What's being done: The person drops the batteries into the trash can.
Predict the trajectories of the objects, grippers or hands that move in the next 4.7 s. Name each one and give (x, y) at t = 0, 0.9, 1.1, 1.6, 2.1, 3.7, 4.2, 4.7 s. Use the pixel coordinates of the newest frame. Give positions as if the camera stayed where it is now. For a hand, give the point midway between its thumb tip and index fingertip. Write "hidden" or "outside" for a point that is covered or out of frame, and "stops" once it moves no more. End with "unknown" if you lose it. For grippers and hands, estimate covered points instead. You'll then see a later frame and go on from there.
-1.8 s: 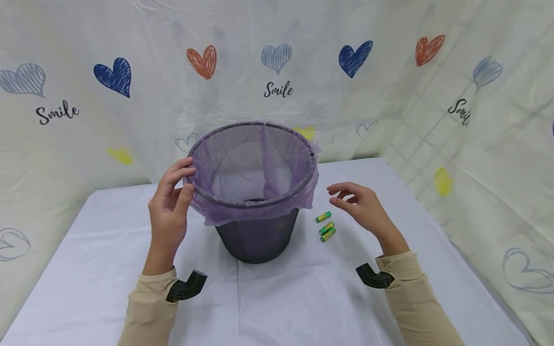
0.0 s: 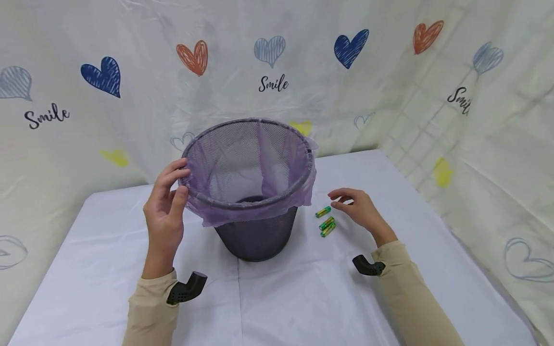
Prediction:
green and yellow battery: (323, 211) (323, 212) (322, 212) (322, 210) (323, 201) (325, 187) (327, 185) (329, 183)
right hand: (338, 200) (334, 206) (332, 208) (332, 210) (332, 203) (336, 188) (338, 186) (339, 185)

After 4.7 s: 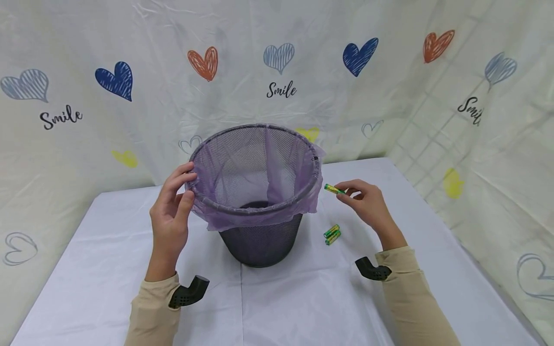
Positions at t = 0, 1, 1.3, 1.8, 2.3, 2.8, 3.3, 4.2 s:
green and yellow battery: (335, 190) (337, 187) (338, 185) (338, 184) (339, 182) (340, 179) (341, 176) (341, 172)
right hand: (345, 192) (348, 189) (348, 188) (349, 187) (350, 185) (350, 183) (352, 180) (354, 176)

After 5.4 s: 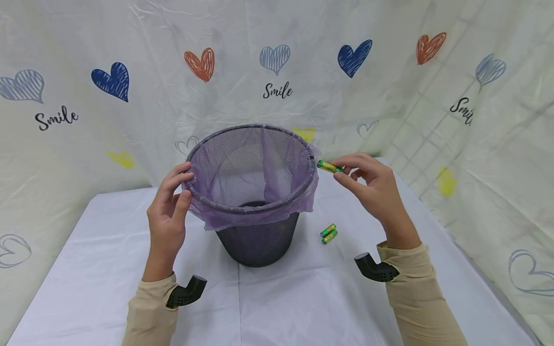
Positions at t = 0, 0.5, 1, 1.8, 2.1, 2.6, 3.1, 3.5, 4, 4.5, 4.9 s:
green and yellow battery: (331, 167) (327, 168) (324, 166) (310, 162) (307, 164) hidden hidden hidden hidden hidden hidden
right hand: (342, 172) (339, 172) (335, 170) (323, 166) (321, 164) (328, 163) (330, 167) (333, 173) (336, 180) (342, 189) (342, 192)

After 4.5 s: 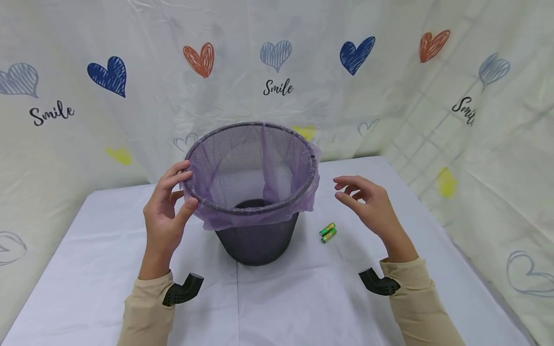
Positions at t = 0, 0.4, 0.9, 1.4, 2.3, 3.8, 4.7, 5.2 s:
right hand: (343, 189) (343, 192) (341, 198) (338, 207) (336, 216) (341, 229) stops

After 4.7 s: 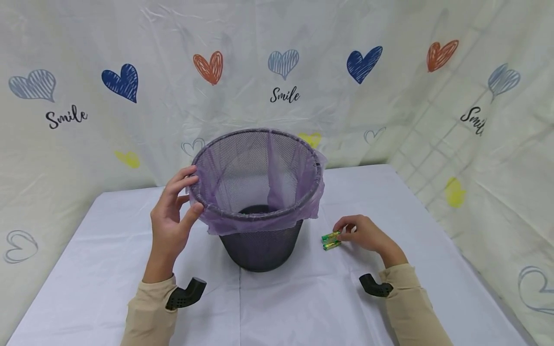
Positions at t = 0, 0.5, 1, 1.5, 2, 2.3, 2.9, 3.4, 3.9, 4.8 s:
green and yellow battery: (331, 236) (330, 232) (332, 222) (340, 208) (348, 200) (351, 196) (350, 184) (351, 178) (350, 174) (346, 171)
right hand: (344, 236) (344, 233) (346, 224) (354, 210) (362, 202) (367, 199) (365, 187) (367, 181) (367, 178) (364, 174)

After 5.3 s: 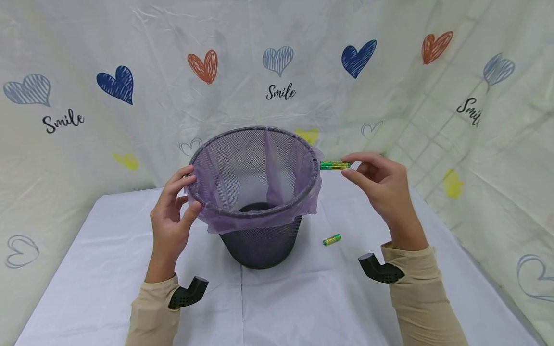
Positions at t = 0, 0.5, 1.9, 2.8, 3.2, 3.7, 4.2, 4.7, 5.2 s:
green and yellow battery: (335, 165) (328, 166) (314, 168) hidden hidden hidden hidden hidden hidden
right hand: (353, 167) (345, 168) (331, 169) (326, 167) (330, 168) (336, 170) (340, 173) (342, 177) (340, 183)

